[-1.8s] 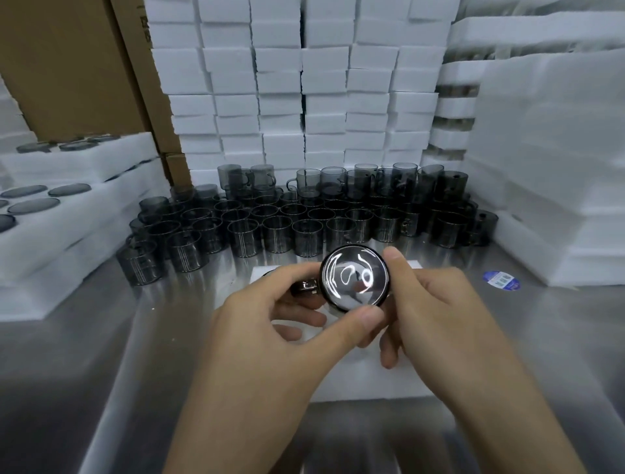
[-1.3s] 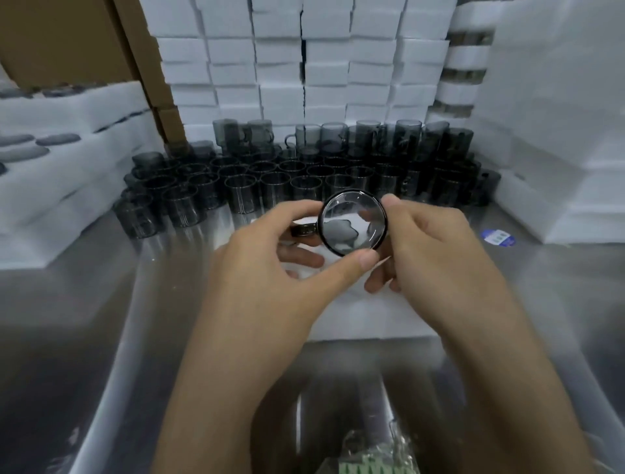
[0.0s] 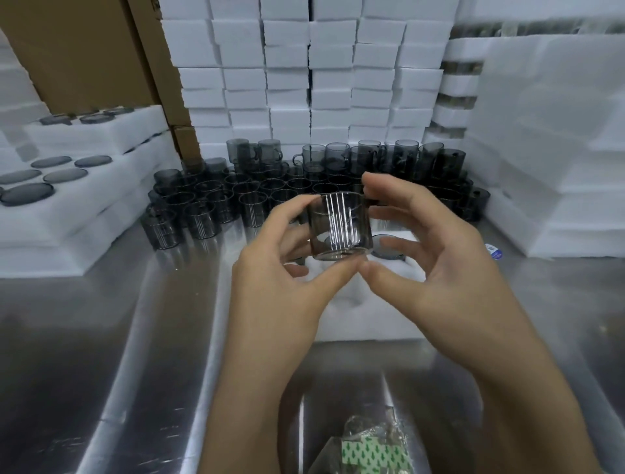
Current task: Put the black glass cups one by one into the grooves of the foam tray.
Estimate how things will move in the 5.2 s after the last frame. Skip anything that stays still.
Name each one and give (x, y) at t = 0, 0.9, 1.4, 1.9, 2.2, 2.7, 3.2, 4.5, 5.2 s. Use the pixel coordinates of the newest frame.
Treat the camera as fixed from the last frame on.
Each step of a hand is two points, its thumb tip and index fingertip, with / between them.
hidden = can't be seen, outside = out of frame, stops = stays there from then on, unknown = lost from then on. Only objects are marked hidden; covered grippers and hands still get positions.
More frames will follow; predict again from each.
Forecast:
black glass cup: (340, 226) (357, 246) (355, 233) (409, 241) (411, 263) (401, 274) (397, 288) stops
black glass cup: hidden hidden hidden hidden hidden hidden hidden (370, 148) (345, 216)
left hand: (360, 259)/(326, 198) (343, 252)/(329, 208) (351, 245)/(337, 211) (326, 235)/(336, 214) (302, 278)/(314, 244) (301, 278)/(309, 244) (307, 260)/(319, 230) (292, 216)/(305, 216) (338, 246)/(336, 196)
right hand: (360, 265)/(363, 188) (362, 276)/(376, 200) (378, 246)/(387, 185) (398, 241)/(419, 204) (388, 265)/(403, 230) (370, 291)/(395, 259) (390, 245)/(404, 268) (378, 159)/(378, 155) (337, 239)/(352, 211)

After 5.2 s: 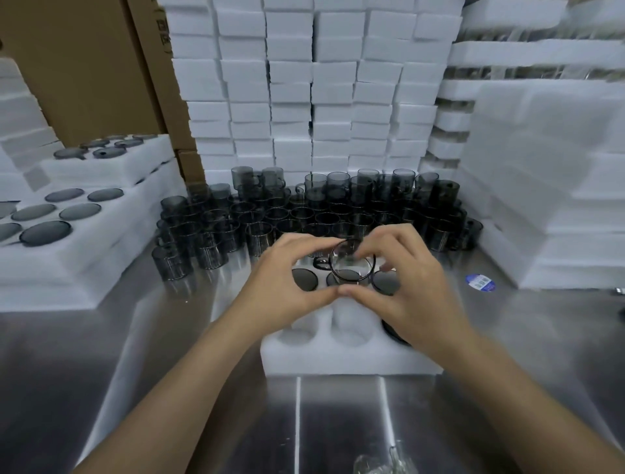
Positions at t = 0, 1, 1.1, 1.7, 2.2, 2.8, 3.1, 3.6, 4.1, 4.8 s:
black glass cup: (351, 260) (355, 255) (355, 254) (348, 249) (348, 252) (349, 253) (347, 256) (347, 261) (351, 276) (350, 315)
left hand: (344, 287)/(342, 239) (340, 280)/(339, 225) (340, 278)/(339, 220) (339, 256)/(339, 229) (331, 254)/(341, 235) (342, 277)/(338, 230) (337, 279)/(343, 225) (343, 281)/(347, 234) (347, 291)/(353, 247) (319, 266)/(335, 262)
right hand: (344, 283)/(357, 256) (351, 281)/(365, 236) (350, 279)/(366, 232) (353, 276)/(359, 222) (355, 280)/(357, 227) (354, 284)/(359, 229) (357, 280)/(358, 238) (349, 286)/(358, 239) (340, 300)/(348, 257) (333, 320)/(332, 282)

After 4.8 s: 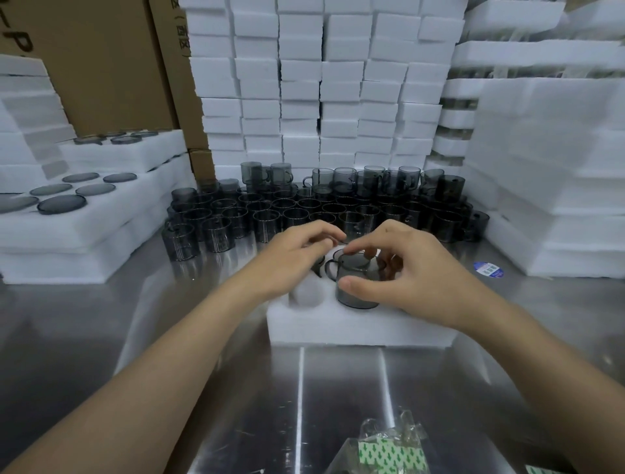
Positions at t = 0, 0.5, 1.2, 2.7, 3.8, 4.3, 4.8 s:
black glass cup: (357, 281) (356, 286) (356, 295) stops
black glass cup: hidden hidden hidden (367, 180) (349, 230) (349, 230) (357, 208)
left hand: (326, 242)/(342, 239) (347, 252)/(352, 245) (345, 261)/(350, 247) (278, 253)/(288, 263) (320, 217)/(323, 205) (320, 220)/(324, 205) (320, 199)/(321, 181)
right hand: (341, 281)/(340, 250) (338, 275)/(344, 266) (349, 289)/(353, 283) (371, 176)/(371, 179) (343, 256)/(353, 208) (345, 254)/(354, 207) (363, 232)/(367, 176)

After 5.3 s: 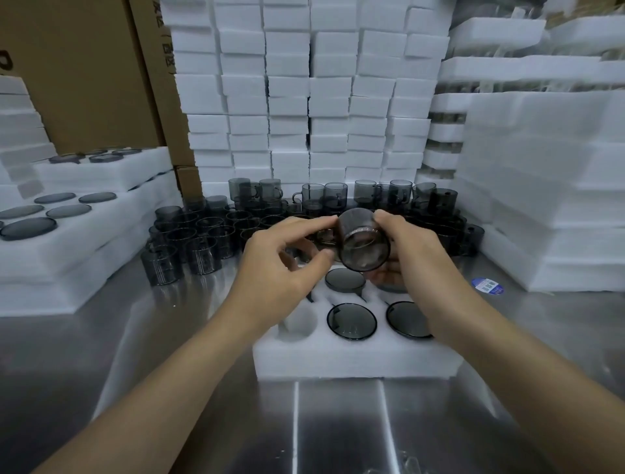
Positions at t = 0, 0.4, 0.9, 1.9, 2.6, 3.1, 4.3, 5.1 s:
black glass cup: (361, 239) (360, 236) (352, 242) (338, 242) (343, 240) (341, 238) (336, 249) (288, 309)
left hand: (322, 254)/(334, 221) (325, 239)/(333, 221) (321, 231)/(329, 206) (357, 265)/(334, 217) (343, 259)/(330, 208) (335, 266)/(337, 211) (336, 272)/(335, 221) (311, 269)/(323, 258)
right hand: (372, 212)/(352, 237) (379, 211)/(360, 254) (373, 221)/(356, 252) (340, 241)/(346, 207) (350, 251)/(344, 208) (355, 265)/(355, 201) (341, 255)/(339, 237) (286, 332)/(303, 315)

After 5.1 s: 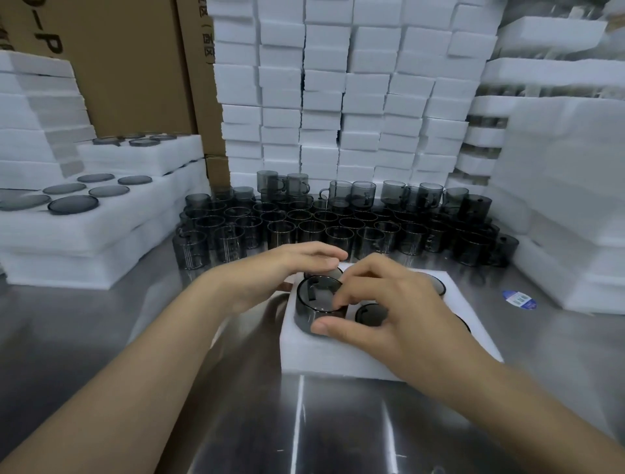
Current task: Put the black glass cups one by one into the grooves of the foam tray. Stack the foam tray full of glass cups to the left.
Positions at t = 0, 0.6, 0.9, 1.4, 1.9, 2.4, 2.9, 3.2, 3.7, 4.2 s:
black glass cup: (463, 324) (463, 324) (463, 324) (463, 324) (456, 303) (433, 271) (443, 255) (309, 80) (58, 134) (113, 135)
black glass cup: (371, 315) (371, 315) (371, 315) (371, 315) (384, 308) (374, 273) (383, 262) (258, 112) (9, 146) (87, 146)
black glass cup: (320, 304) (318, 312) (319, 315) (316, 317) (317, 310) (316, 276) (326, 272) (199, 146) outside (48, 157)
white foam tray: (366, 332) (366, 332) (366, 332) (366, 332) (392, 298) (381, 267) (385, 256) (249, 122) (23, 162) (54, 164)
left hand: (341, 266)/(352, 256) (321, 289)/(339, 255) (322, 293)/(339, 253) (333, 317)/(349, 256) (326, 259)/(311, 290) (323, 246)/(325, 244) (321, 241)/(301, 226) (186, 128)/(179, 131) outside (6, 139)/outside
right hand: (320, 327)/(333, 311) (321, 319)/(320, 285) (321, 325)/(319, 295) (409, 258)/(418, 268) (415, 264)/(437, 296) (432, 245)/(428, 247) (466, 220)/(433, 233) (435, 247)/(416, 264) (421, 266)/(412, 272) (423, 270)/(412, 276)

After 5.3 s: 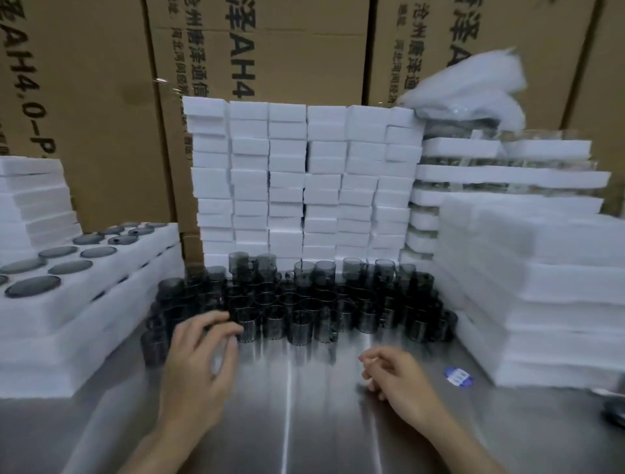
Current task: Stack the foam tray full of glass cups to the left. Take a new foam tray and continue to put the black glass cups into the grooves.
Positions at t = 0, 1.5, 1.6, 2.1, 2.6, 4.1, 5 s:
white foam tray: (552, 231) (326, 398) (329, 399) (321, 421) (318, 413) (329, 404) (329, 404)
black glass cup: hidden hidden hidden hidden hidden (336, 319) (322, 345)
left hand: (235, 335)/(245, 327) (255, 346)/(260, 347) (269, 352)/(273, 355) (295, 383)/(288, 362) (273, 373)/(276, 355) (266, 323)/(276, 332) (331, 365)/(323, 324)
right hand: (369, 361)/(362, 364) (333, 356)/(334, 331) (363, 337)/(367, 321) (368, 335)/(366, 325) (381, 357)/(377, 356) (339, 321)/(340, 323) (326, 358)/(327, 312)

